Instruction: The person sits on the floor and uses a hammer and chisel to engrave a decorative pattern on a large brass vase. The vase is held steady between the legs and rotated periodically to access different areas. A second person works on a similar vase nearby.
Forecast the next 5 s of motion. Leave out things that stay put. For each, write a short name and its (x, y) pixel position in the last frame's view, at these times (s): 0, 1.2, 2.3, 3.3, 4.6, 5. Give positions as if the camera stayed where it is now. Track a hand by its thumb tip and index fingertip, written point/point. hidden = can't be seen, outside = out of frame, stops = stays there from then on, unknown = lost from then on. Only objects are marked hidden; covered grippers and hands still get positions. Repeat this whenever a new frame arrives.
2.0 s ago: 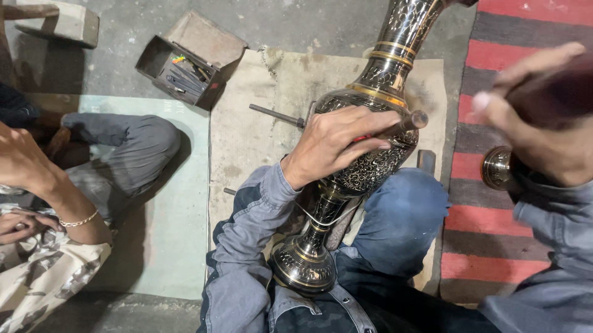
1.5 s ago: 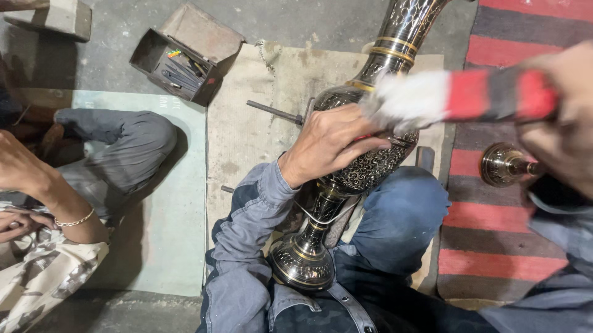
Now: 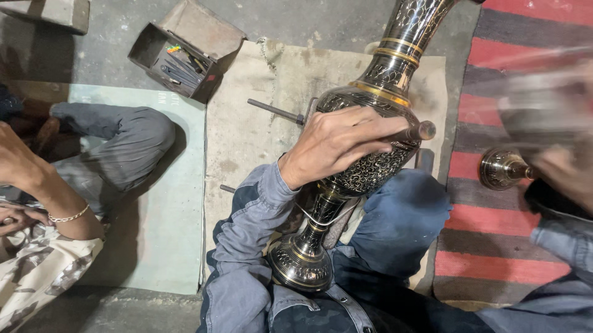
metal engraving chisel: (404, 134) (417, 135) (416, 132) (425, 137) (401, 141) (367, 139)
red, black and white taped mallet stick: (547, 104) (575, 124) (584, 116) (578, 120) (497, 112) (460, 102)
left hand: (384, 150)/(397, 121) (395, 149)/(413, 121) (394, 148)/(413, 118) (396, 150)/(415, 123) (386, 154)/(400, 125) (372, 158)/(374, 126)
right hand: (521, 117)/(523, 93) (511, 118)/(539, 104) (540, 109)/(555, 102) (509, 126)/(532, 132) (503, 120)/(530, 105) (505, 116)/(510, 97)

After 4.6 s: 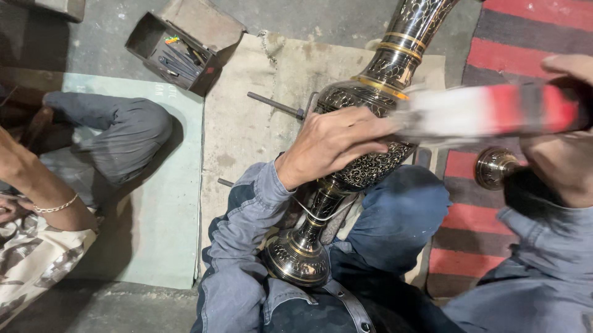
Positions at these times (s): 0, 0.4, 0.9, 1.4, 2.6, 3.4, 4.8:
metal engraving chisel: (400, 137) (367, 134) (353, 139) (354, 140) hidden hidden (337, 158)
red, black and white taped mallet stick: (496, 111) (459, 100) (445, 78) (423, 90) (430, 97) (449, 112) (416, 107)
left hand: (386, 150)/(400, 121) (371, 154)/(374, 121) (370, 143)/(365, 119) (369, 146)/(363, 124) (367, 153)/(368, 132) (369, 156)/(369, 134) (359, 154)/(355, 136)
right hand: (501, 119)/(528, 104) (503, 115)/(508, 96) (504, 79)/(493, 43) (480, 93)/(474, 56) (446, 102)/(452, 62) (500, 125)/(495, 78) (468, 107)/(465, 87)

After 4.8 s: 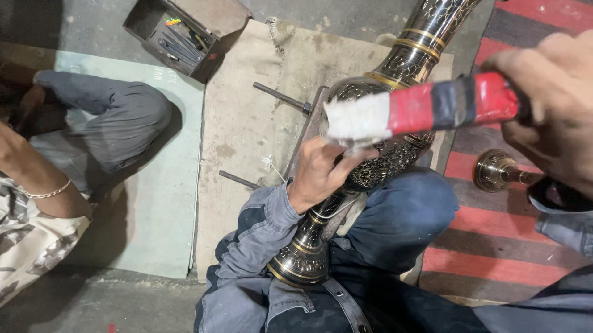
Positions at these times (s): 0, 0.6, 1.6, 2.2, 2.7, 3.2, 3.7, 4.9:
metal engraving chisel: (343, 155) hidden hidden (347, 148) (355, 146) (363, 144) (366, 146) (233, 154)
red, black and white taped mallet stick: (426, 107) (439, 122) (429, 128) (419, 101) (422, 111) (523, 102) (537, 107) hidden
left hand: (365, 152)/(363, 134) (364, 154)/(370, 134) (362, 164)/(366, 145) (365, 155)/(362, 134) (364, 156)/(364, 137) (366, 167)/(365, 140) (361, 158)/(362, 138) (248, 163)/(239, 148)
right hand: (481, 110)/(479, 90) (486, 130)/(476, 76) (486, 133)/(480, 87) (494, 112)/(484, 87) (489, 106)/(482, 69) (457, 124)/(460, 75) (490, 132)/(476, 87) (375, 177)/(381, 178)

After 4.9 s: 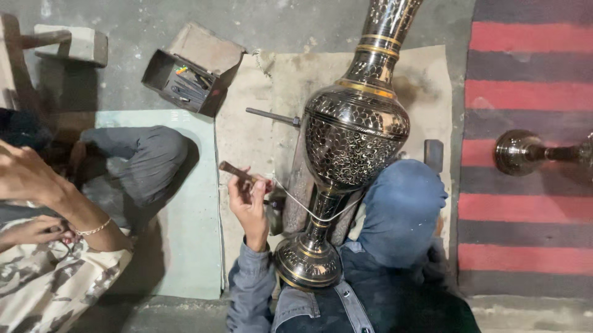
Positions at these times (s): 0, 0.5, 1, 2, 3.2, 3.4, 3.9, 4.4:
metal engraving chisel: (245, 176) (253, 223) (270, 196) (382, 91) (368, 102) (383, 96) (390, 98) (406, 109)
red, black and white taped mallet stick: hidden hidden hidden (439, 117) (471, 70) (491, 71) (484, 76) (511, 88)
left hand: (259, 183)/(250, 170) (248, 225)/(259, 218) (272, 201)/(271, 192) (379, 119)/(386, 76) (379, 117)/(383, 81) (379, 117)/(382, 85) (380, 118)/(387, 87) (386, 129)/(398, 96)
right hand: (389, 180)/(396, 180) (387, 78)/(374, 55) (419, 94)/(410, 80) (452, 128)/(480, 116) (499, 67)/(510, 47) (492, 84)/(511, 75) (502, 94)/(506, 73) (493, 87)/(508, 83)

